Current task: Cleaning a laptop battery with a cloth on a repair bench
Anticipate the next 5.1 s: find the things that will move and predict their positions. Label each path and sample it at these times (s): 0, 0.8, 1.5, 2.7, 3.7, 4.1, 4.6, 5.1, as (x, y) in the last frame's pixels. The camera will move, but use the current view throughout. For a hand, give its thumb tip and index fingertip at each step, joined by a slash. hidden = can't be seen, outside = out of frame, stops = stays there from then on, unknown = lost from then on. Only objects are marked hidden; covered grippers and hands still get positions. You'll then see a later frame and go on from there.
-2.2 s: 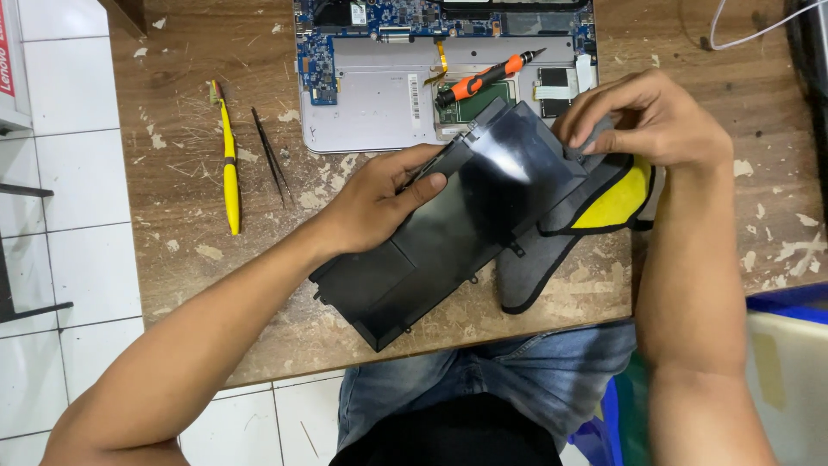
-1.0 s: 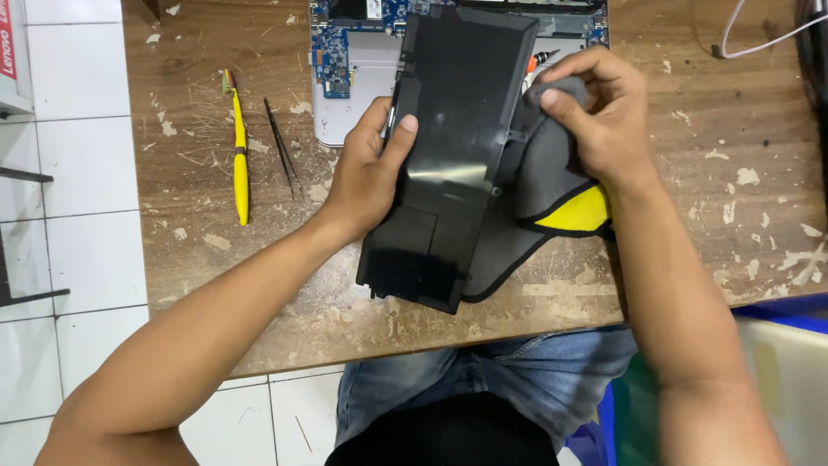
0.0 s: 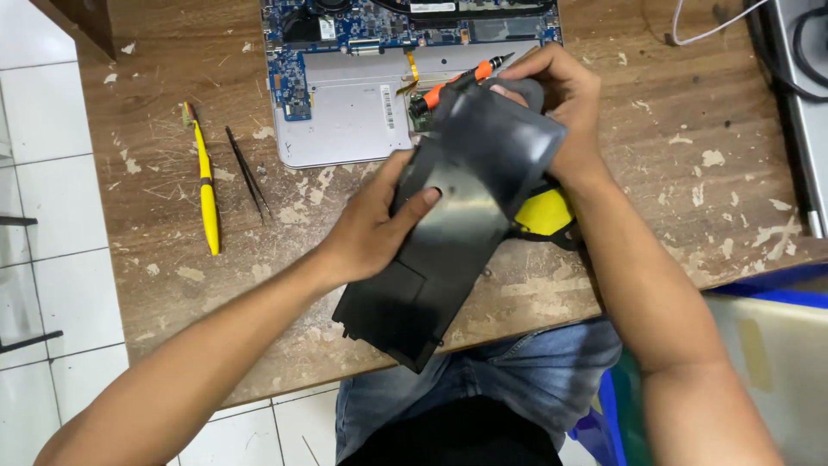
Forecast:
black laptop battery: (450, 223) (433, 203) (421, 187) (427, 190) (403, 164) (388, 142) (394, 152) (388, 154)
gray and yellow cloth: (543, 207) (541, 171) (522, 184) (516, 227) (506, 223) (499, 223) (500, 229) (505, 238)
left hand: (433, 188)/(437, 164) (413, 168)/(414, 146) (395, 157)/(396, 134) (397, 160)/(397, 133) (372, 139)/(371, 120) (352, 132)/(351, 115) (357, 131)/(357, 116) (352, 125)/(353, 116)
right hand: (491, 88)/(507, 78) (522, 105)/(520, 75) (497, 94)/(501, 85) (511, 162)/(495, 167) (478, 125)/(494, 118) (456, 145)/(462, 135) (457, 162)/(449, 163) (454, 186)/(458, 176)

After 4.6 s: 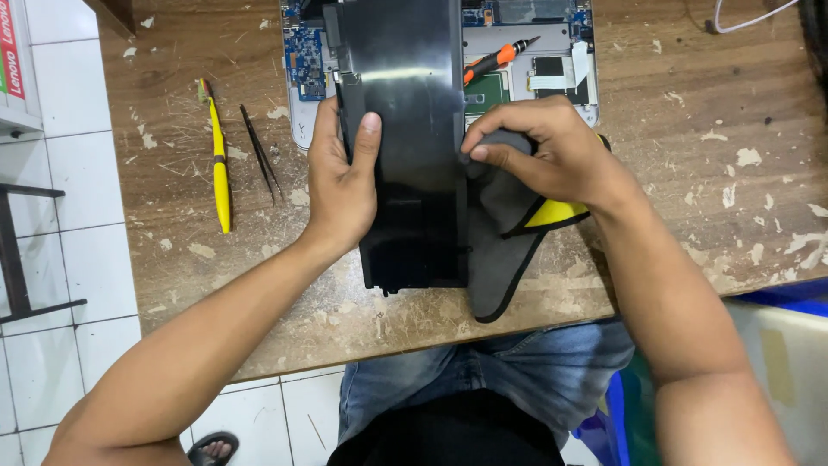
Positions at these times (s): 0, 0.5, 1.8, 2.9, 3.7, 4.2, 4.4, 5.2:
black laptop battery: (406, 136) (400, 138) (384, 135) (378, 124) (371, 131) (356, 121) (352, 109) (364, 107)
gray and yellow cloth: (512, 220) (516, 230) (503, 235) (515, 231) (524, 241) (511, 239) stops
left hand: (369, 112)/(370, 97) (364, 106)/(366, 97) (334, 105)/(340, 91) (332, 101)/(340, 99) (313, 97)/(326, 98) (310, 95)/(309, 92) (371, 110)/(317, 87) (378, 112)/(335, 97)
right hand: (471, 148)/(463, 149) (467, 174)/(471, 163) (459, 210)/(471, 190) (459, 200)/(462, 189) (460, 230)/(464, 217) (458, 177)/(470, 177) (463, 162)/(469, 163) (455, 178)/(456, 172)

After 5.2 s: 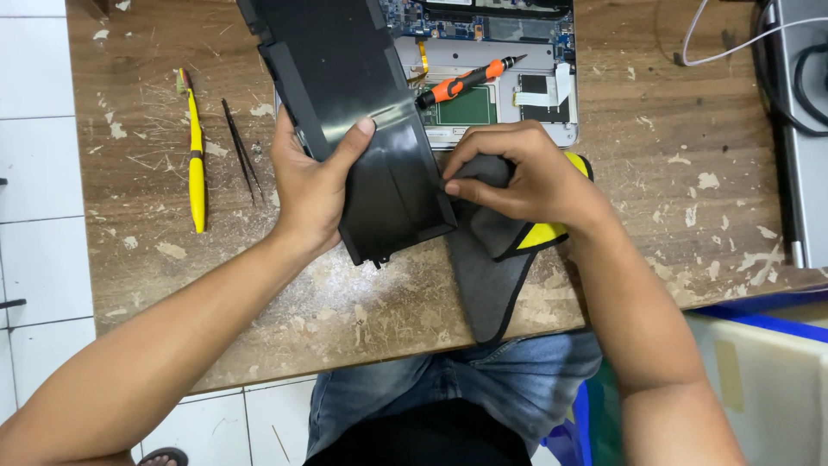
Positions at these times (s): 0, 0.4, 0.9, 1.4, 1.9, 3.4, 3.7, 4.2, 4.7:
black laptop battery: (356, 110) (343, 107) (356, 108) (319, 87) (306, 82) (296, 87) (305, 92) (272, 116) (262, 128)
gray and yellow cloth: (498, 243) (499, 243) (500, 244) (500, 224) (498, 219) (491, 216) (487, 212) (483, 223) (487, 231)
left hand: (370, 115)/(326, 98) (358, 106)/(315, 91) (365, 111)/(330, 98) (417, 174)/(392, 121) (397, 162)/(385, 124) (382, 154)/(363, 115) (385, 158)/(375, 121) (405, 176)/(405, 142) (404, 172)/(423, 210)
right hand: (444, 187)/(447, 180) (455, 214)/(455, 203) (441, 195)/(441, 184) (463, 143)/(463, 131) (482, 124)/(478, 110) (474, 123)/(486, 114) (471, 129)/(484, 118) (467, 134)/(480, 125) (462, 154)/(467, 142)

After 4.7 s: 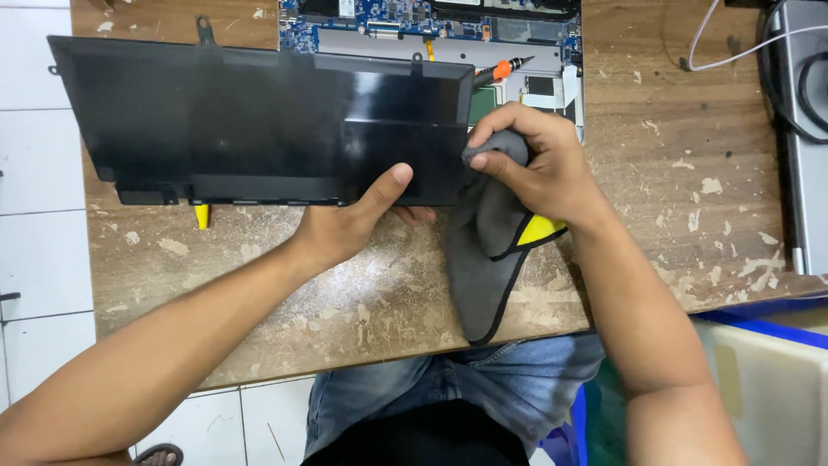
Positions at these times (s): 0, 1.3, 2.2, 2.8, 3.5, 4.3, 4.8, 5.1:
black laptop battery: (272, 126) (272, 121) (264, 123) (278, 122) (269, 114) (267, 118) (250, 130) (259, 124)
gray and yellow cloth: (494, 233) (490, 234) (488, 234) (489, 236) (487, 235) (502, 243) (508, 245) (512, 246)
left hand: (413, 173)/(430, 210) (421, 173)/(423, 226) stops
right hand: (470, 155)/(476, 143) (470, 166)/(474, 155) (467, 173)/(472, 154) (468, 164)/(470, 156) (471, 155)/(464, 159) (470, 181)/(477, 175) (466, 176)/(469, 167) (474, 181)/(469, 166)

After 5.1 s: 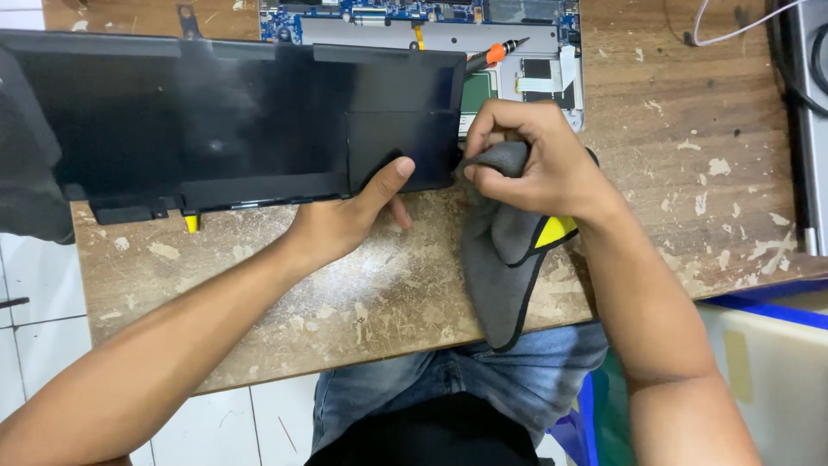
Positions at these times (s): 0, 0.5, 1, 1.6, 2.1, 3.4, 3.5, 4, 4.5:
black laptop battery: (239, 123) (234, 139) (241, 128) (229, 129) (229, 135) (246, 128) (246, 130) (240, 133) (239, 135)
gray and yellow cloth: (510, 239) (507, 236) (498, 223) (497, 231) (498, 235) (500, 225) (500, 225) (498, 235) (502, 233)
left hand: (414, 164)/(416, 222) (415, 170)/(434, 194) (418, 175)/(438, 177) (406, 162)/(423, 160) (413, 150)/(436, 171) (419, 181)/(427, 168) (420, 181)/(429, 186) (416, 173)/(425, 184) (416, 174)/(423, 176)
right hand: (469, 173)/(463, 157) (463, 148)/(468, 139) (468, 133)/(487, 128) (462, 159)/(466, 155) (458, 172)/(460, 164) (473, 129)/(487, 128) (473, 131)/(488, 129) (472, 147)/(475, 145) (471, 145)/(473, 145)

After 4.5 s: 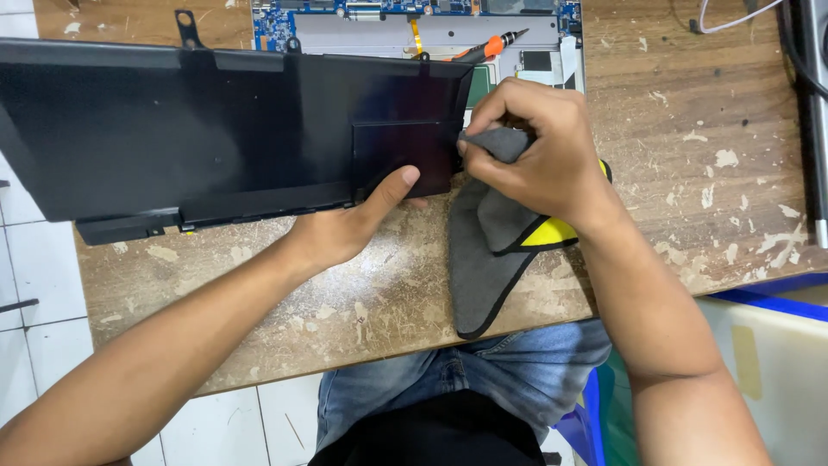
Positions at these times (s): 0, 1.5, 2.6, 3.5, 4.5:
black laptop battery: (233, 136) (235, 147) (227, 149) (230, 165) (222, 139)
left hand: (413, 172)/(421, 173) (415, 172)/(429, 194) (416, 180)/(425, 181) (411, 172)/(426, 184) (407, 161)/(425, 174)
right hand: (469, 141)/(471, 141) (467, 158)/(464, 153) (458, 166)/(461, 148) (455, 149)/(462, 144) (451, 150)/(458, 147)

